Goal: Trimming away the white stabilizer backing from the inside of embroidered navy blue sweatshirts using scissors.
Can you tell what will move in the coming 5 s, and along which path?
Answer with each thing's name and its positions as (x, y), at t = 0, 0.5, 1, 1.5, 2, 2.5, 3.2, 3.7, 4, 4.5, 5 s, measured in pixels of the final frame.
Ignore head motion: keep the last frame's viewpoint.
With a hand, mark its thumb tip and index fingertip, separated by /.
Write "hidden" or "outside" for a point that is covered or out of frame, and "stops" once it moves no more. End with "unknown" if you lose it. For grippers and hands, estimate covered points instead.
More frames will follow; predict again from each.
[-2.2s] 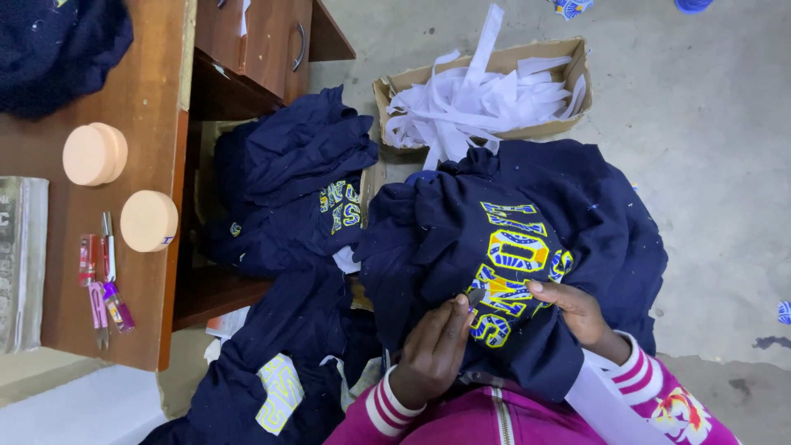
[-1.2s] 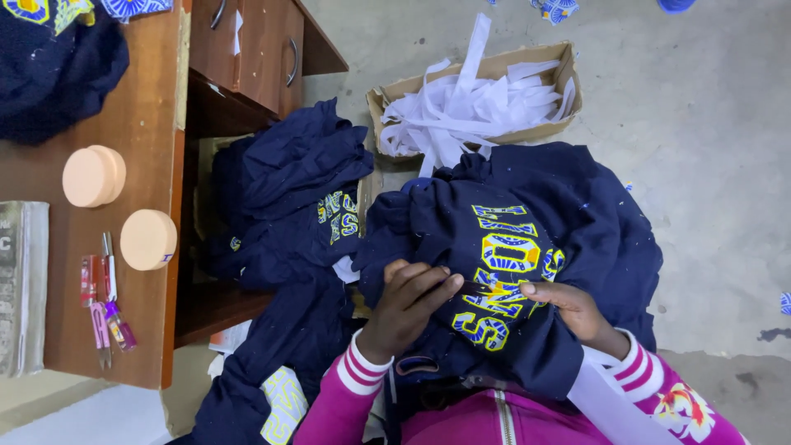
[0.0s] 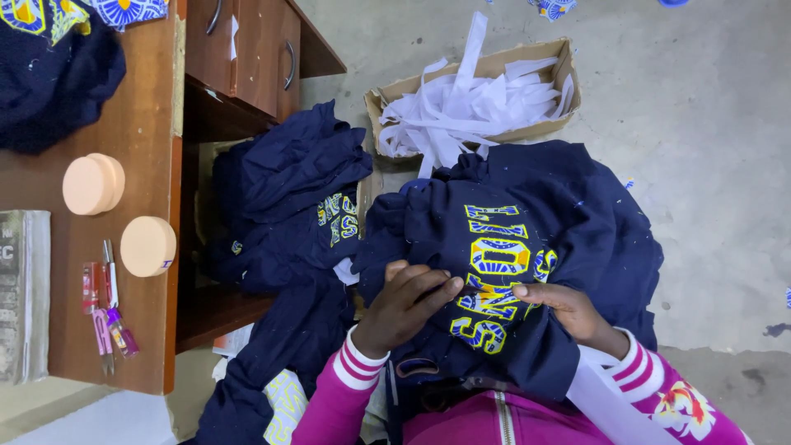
navy sweatshirt with LIONS lettering: (499, 255) (498, 255) (500, 253) (493, 254) (482, 250) (488, 244) (495, 246) (490, 250) stops
purple thread snips: (462, 288) (466, 289) (464, 283) (464, 285) (470, 326) (407, 257) (411, 268) (430, 360) (404, 280) (459, 289) (453, 293)
left hand: (436, 298)/(461, 282) (437, 298)/(467, 284) (447, 293)/(464, 277) (442, 290)/(462, 278) (462, 319)/(494, 322) (411, 280)/(421, 242) (413, 265)/(416, 228) (454, 360)/(490, 361) (409, 277)/(403, 253) (448, 286)/(458, 279) (454, 293)/(448, 261)
right hand: (530, 296)/(517, 279) (527, 293)/(511, 282) (521, 293)/(502, 287) (529, 302)/(515, 283) (529, 300)/(513, 277) (559, 306)/(531, 283) (537, 293)/(529, 277) (538, 311)/(536, 281) (537, 316)/(534, 285) (545, 311)/(538, 288) (538, 313)/(534, 284)

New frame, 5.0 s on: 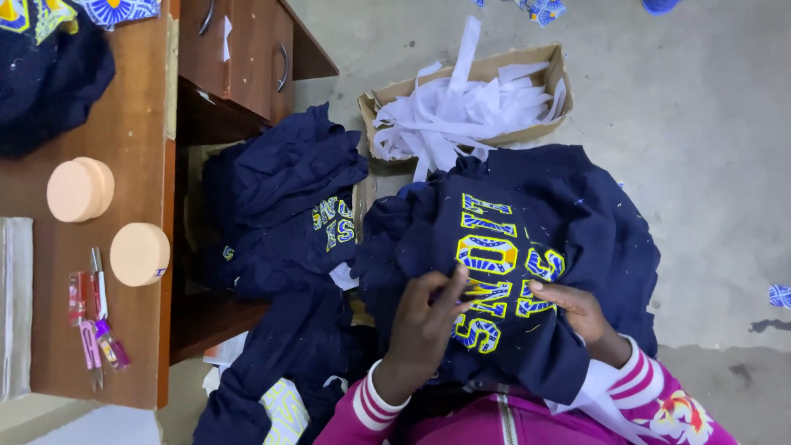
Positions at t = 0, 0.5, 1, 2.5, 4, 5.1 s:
navy sweatshirt with LIONS lettering: (491, 256) (490, 259) (489, 261) (491, 261) (486, 312) (498, 280)
purple thread snips: (460, 300) (468, 301) (469, 291) (487, 297) (422, 406) (461, 307)
left hand: (460, 300)/(456, 268) (469, 300)/(472, 284) (465, 295)/(467, 276) (478, 298)/(485, 280) (447, 409)/(453, 370) (466, 311)/(459, 269)
right hand: (540, 318)/(535, 289) (541, 318)/(533, 291) (541, 325)/(534, 301) (532, 330)/(522, 298) (525, 373)/(516, 310) (535, 340)/(530, 297)

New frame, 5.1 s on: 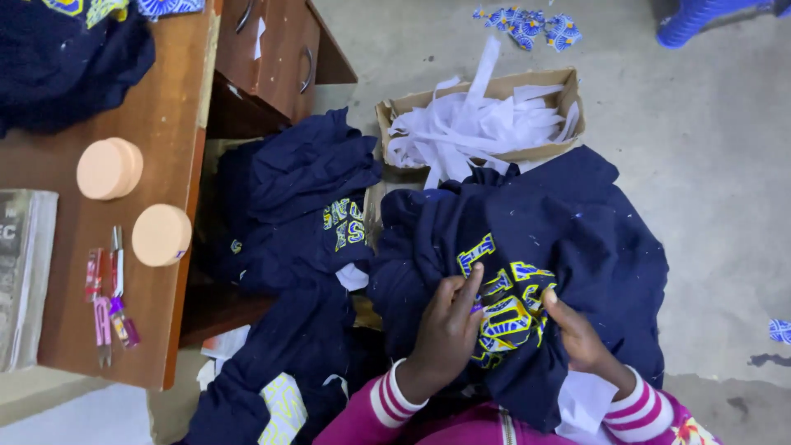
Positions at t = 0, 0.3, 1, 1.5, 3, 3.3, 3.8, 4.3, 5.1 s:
purple thread snips: (476, 304) (477, 312) (478, 302) (480, 303) (483, 307) (473, 311) (471, 308) (466, 319) (467, 321)
left hand: (480, 308)/(476, 266) (486, 316)/(476, 274) (477, 307)/(476, 292) (478, 311)/(478, 292) (483, 311)/(481, 291) (475, 319)/(468, 299) (467, 316)/(465, 301) (464, 326)/(460, 309) (467, 329)/(460, 312)
right hand: (542, 344)/(538, 302) (536, 352)/(524, 311) (537, 356)/(525, 319) (530, 345)/(521, 315) (537, 353)/(527, 325) (543, 355)/(534, 329) (541, 347)/(532, 323) (539, 334)/(519, 319) (547, 338)/(523, 309)

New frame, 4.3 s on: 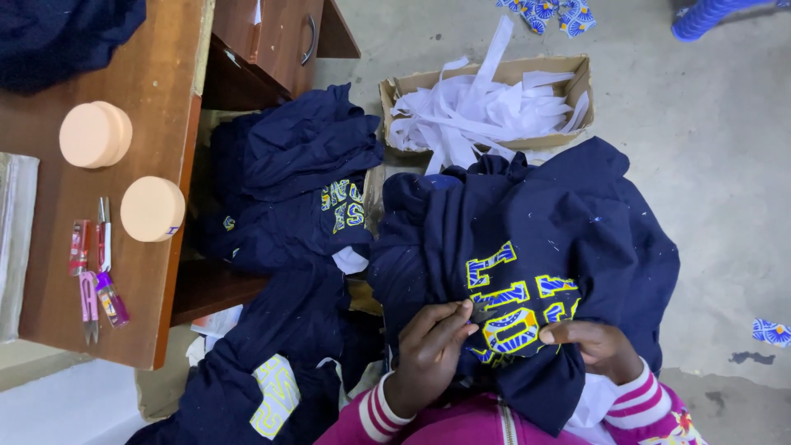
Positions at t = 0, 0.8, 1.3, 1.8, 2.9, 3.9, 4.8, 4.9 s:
purple thread snips: (475, 315) (475, 318) (480, 318) (481, 319) (494, 320) (476, 300) stops
left hand: (471, 323)/(470, 305) (474, 325)/(470, 308) (480, 327)/(478, 308) (473, 323)/(477, 309) (489, 327)/(492, 306) (474, 309)/(469, 290) (475, 312)/(472, 296) (474, 312)/(472, 296)
right hand: (541, 332)/(521, 315) (549, 337)/(525, 305) (543, 333)/(524, 302) (544, 360)/(540, 336) (537, 355)/(531, 313) (537, 339)/(536, 309) stops

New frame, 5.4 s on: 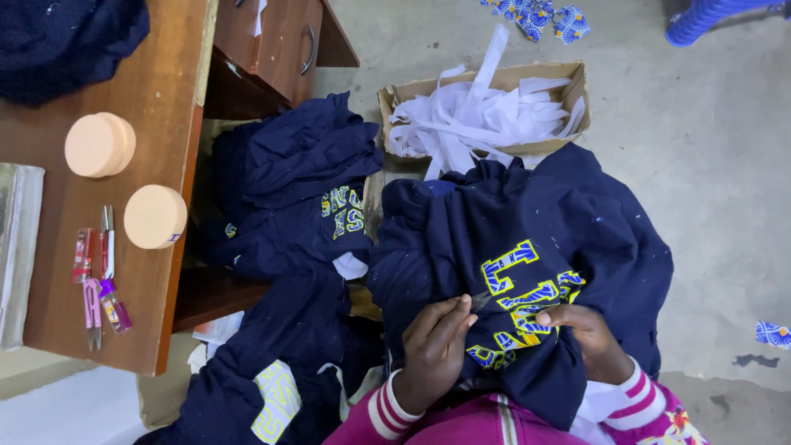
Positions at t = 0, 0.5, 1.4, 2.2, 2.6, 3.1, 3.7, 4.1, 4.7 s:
left hand: (472, 314)/(468, 299) (473, 318)/(471, 301) (472, 315)/(473, 300) (476, 318)/(472, 300) (481, 316)/(475, 296) (478, 320)/(474, 301) (481, 313)/(479, 297) (473, 314)/(468, 296) (491, 312)/(483, 291)
right hand: (542, 332)/(536, 318) (541, 349)/(539, 320) (541, 326)/(532, 315) (537, 323)/(520, 309) (536, 324)/(518, 312) (535, 323)/(514, 302) (536, 323)/(519, 310) (534, 326)/(516, 312) (533, 362)/(528, 320)

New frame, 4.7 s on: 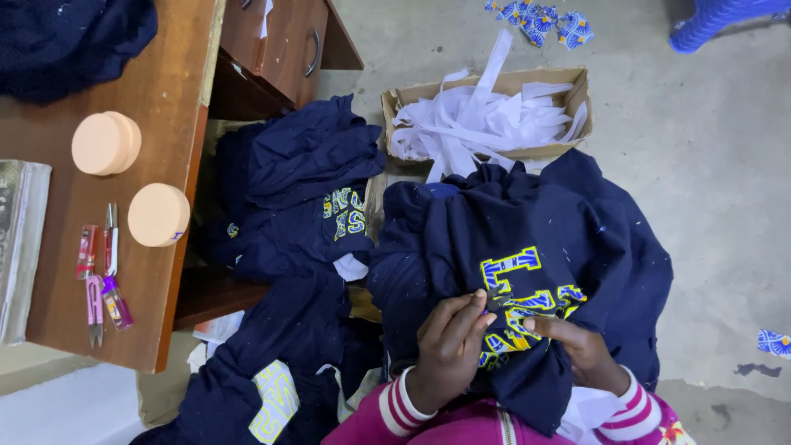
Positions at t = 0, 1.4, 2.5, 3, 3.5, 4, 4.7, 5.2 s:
purple thread snips: (486, 305) (508, 253) (513, 266) (515, 259) (522, 276) (488, 256) (480, 291) (484, 292)
left hand: (490, 314)/(482, 293) (506, 266)/(508, 241) (538, 269)/(538, 253) (507, 272)/(514, 226) (509, 286)/(524, 257) (488, 272)/(488, 238) (481, 304)/(478, 276) (482, 300)/(483, 278)
right hand: (532, 366)/(527, 323) (526, 356)/(524, 326) (528, 357)/(524, 328) (528, 356)/(525, 315) (526, 328)/(523, 294) (532, 337)/(519, 307) (553, 338)/(530, 296) (552, 338)/(533, 301)

